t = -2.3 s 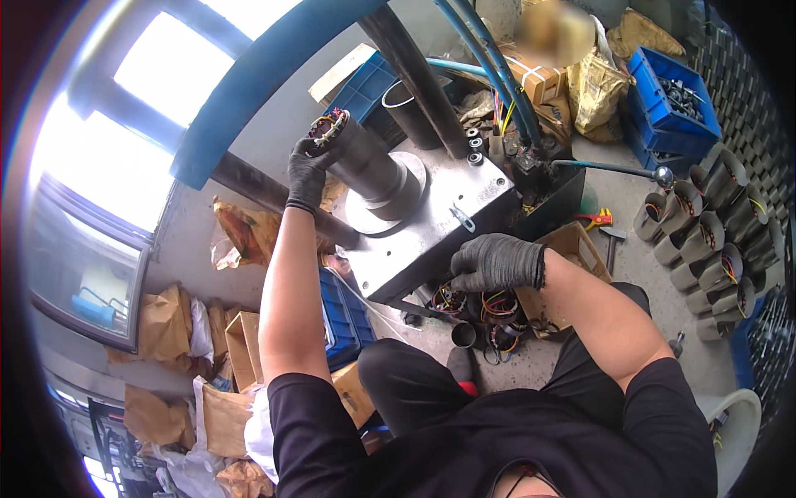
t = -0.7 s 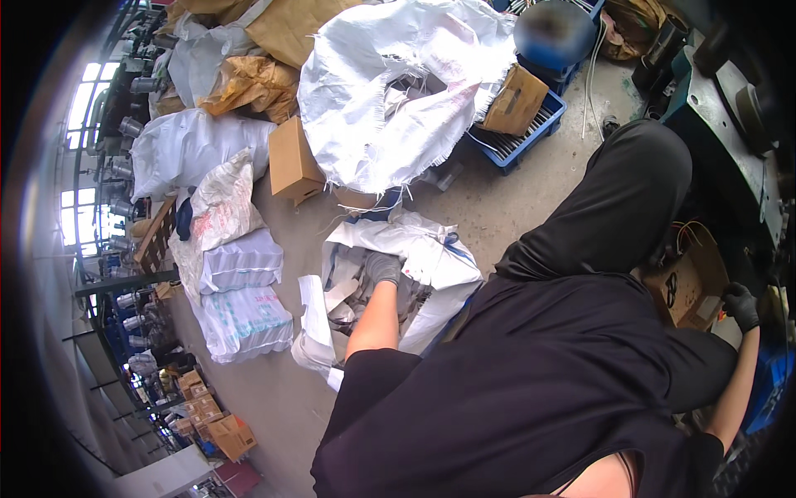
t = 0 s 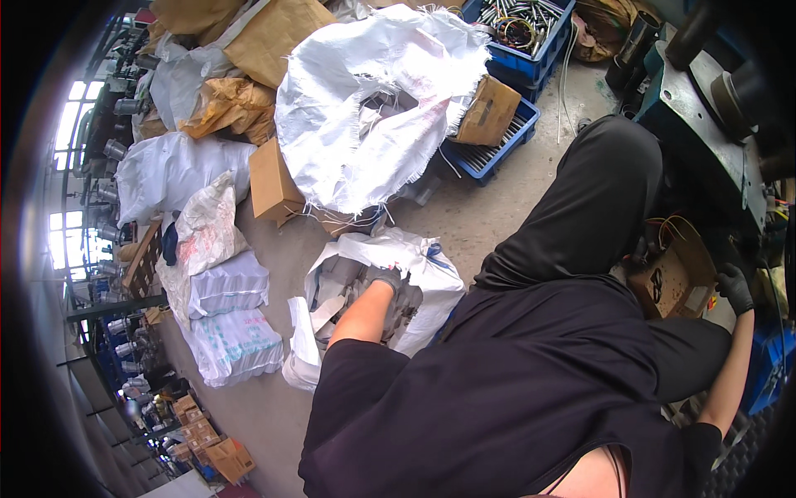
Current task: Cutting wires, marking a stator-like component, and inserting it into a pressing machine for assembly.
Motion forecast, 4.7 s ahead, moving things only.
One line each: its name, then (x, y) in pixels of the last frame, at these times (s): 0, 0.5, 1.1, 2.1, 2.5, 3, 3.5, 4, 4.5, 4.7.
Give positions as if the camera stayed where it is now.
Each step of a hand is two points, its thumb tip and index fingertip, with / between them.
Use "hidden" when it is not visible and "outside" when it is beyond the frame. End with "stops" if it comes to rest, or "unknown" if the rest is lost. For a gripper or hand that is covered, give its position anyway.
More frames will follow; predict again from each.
shiny steel sleeve: hidden hidden (391, 305) (531, 169) stops
crumpled wrapping paper: hidden hidden (389, 299) (571, 142) (531, 137) (601, 90) (565, 103) (540, 112) (560, 110) (568, 112)
left hand: (405, 273)/(395, 266) (404, 310)/(401, 306) (387, 297)/(400, 276) (534, 148)/(542, 127) (486, 159)/(480, 132) (533, 195)/(522, 176) (548, 150)/(543, 138) (438, 178)/(432, 168) (413, 308)/(404, 302) (399, 323)/(395, 313)
right hand: (719, 275)/(717, 271) (717, 275)/(716, 270) (717, 278)/(716, 271) (689, 171)/(680, 121) (541, 107)/(530, 90) (622, 67)/(625, 75) (590, 78)/(589, 78) (548, 87)/(545, 78) (567, 67)/(567, 75) (574, 71)/(572, 78)

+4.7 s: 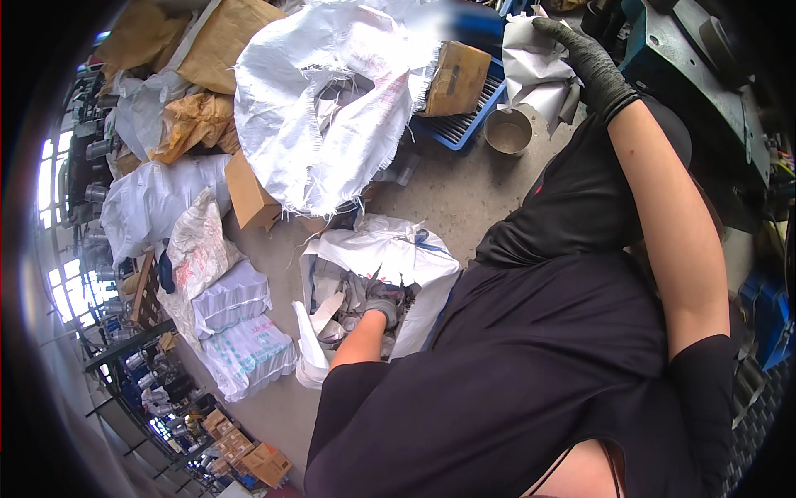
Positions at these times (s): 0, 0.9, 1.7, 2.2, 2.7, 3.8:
shiny steel sleeve: hidden hidden (456, 163) (486, 171) stops
crumpled wrapping paper: (540, 68) (538, 81) (550, 75) (534, 111) (529, 73) (537, 69)
left hand: (401, 309)/(397, 299) (376, 318)/(374, 307) (436, 193)/(441, 184) (484, 131)/(490, 108) (352, 226)/(357, 227) (374, 276)/(360, 272)
right hand: (539, 22)/(539, 30) (546, 26)/(541, 35) (561, 28)/(551, 35) (535, 62)/(520, 61) (523, 36)/(519, 30) (541, 35)/(541, 31)

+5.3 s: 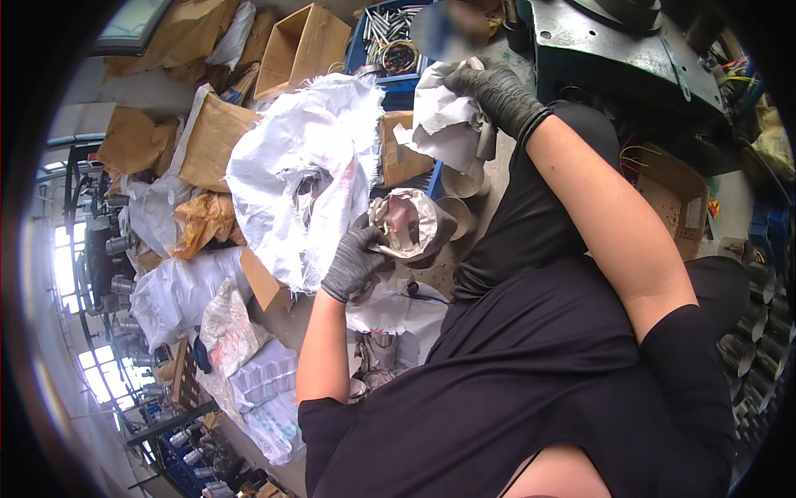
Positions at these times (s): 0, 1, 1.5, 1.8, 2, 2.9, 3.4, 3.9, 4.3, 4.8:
shiny steel sleeve: (413, 229) (441, 204) stops
crumpled wrapping paper: (448, 116) (438, 114) (417, 146) (386, 183) (373, 174) (333, 196) (340, 183) (279, 175) (300, 179) hidden
large frayed white woven sack: (305, 178) (305, 178) (305, 178) (305, 178) (305, 178) (291, 170) (300, 147) (256, 124) (486, 80) (486, 80)
left hand: (391, 259)/(390, 242) (397, 110)/(372, 90) (394, 225)/(389, 219) (356, 217)/(347, 184) (424, 210)/(386, 170) (315, 159)/(299, 145) (317, 152)/(301, 140) (253, 155)/(243, 148) (286, 173)/(274, 165) (442, 225)/(422, 195)
right hand: (448, 83)/(448, 77) (438, 87)/(434, 73) (413, 108)/(403, 109) (385, 173)/(383, 173) (363, 162)/(357, 164) (348, 163)/(359, 148) (364, 147)/(370, 144) (343, 132)/(345, 120) (351, 125)/(353, 119) (417, 63)/(405, 59)

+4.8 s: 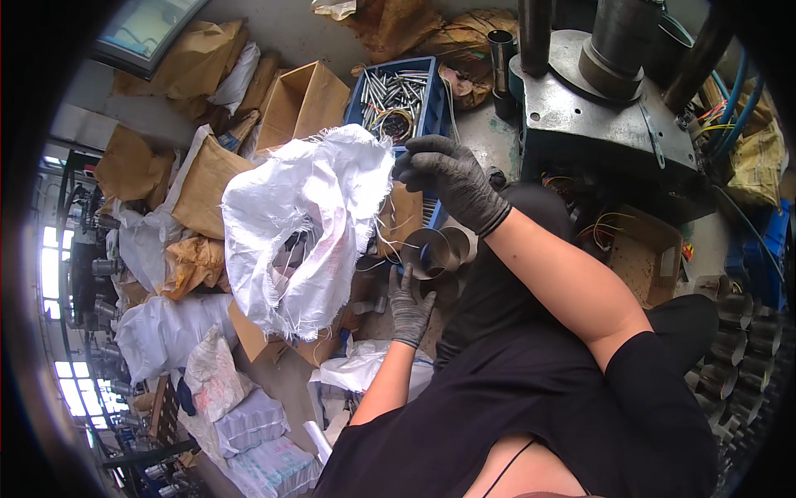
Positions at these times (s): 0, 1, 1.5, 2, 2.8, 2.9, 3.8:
shiny steel sleeve: (427, 254) (581, 6) outside outside outside outside outside
left hand: (429, 294)/(411, 267) (533, 22)/(516, 21) outside unknown

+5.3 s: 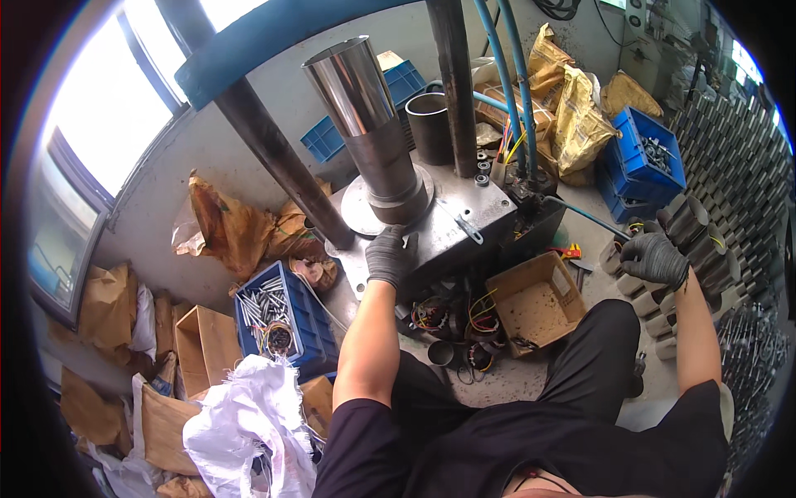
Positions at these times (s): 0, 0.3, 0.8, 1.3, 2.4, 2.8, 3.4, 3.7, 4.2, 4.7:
press lever with ball knob: (591, 218) (587, 218) (584, 210) (587, 226) (578, 157) (586, 221) (581, 218) stops
left hand: (412, 238)/(402, 235) (414, 237)/(406, 234) (414, 226)/(409, 223) (402, 204)/(385, 191) (408, 209)/(379, 188) stops
right hand: (627, 271)/(627, 263) (626, 260)/(627, 253) (631, 250)/(628, 243) (628, 280)/(631, 274) (600, 86)/(607, 84) (630, 280)/(627, 273) (626, 273)/(631, 267) (627, 269)/(631, 264) (626, 257)/(627, 255) (631, 265)/(624, 258)

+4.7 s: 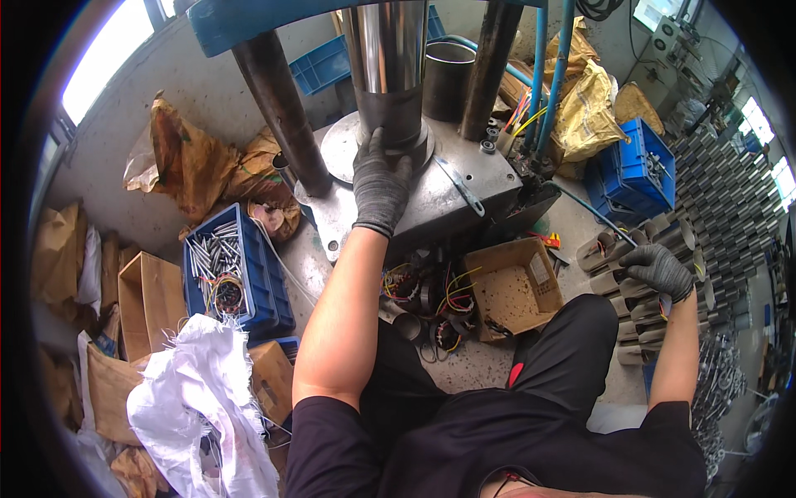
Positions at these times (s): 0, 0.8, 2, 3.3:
right hand: (633, 274)/(627, 265) (637, 263)/(629, 257) (639, 253)/(629, 246) (643, 251)/(630, 243)

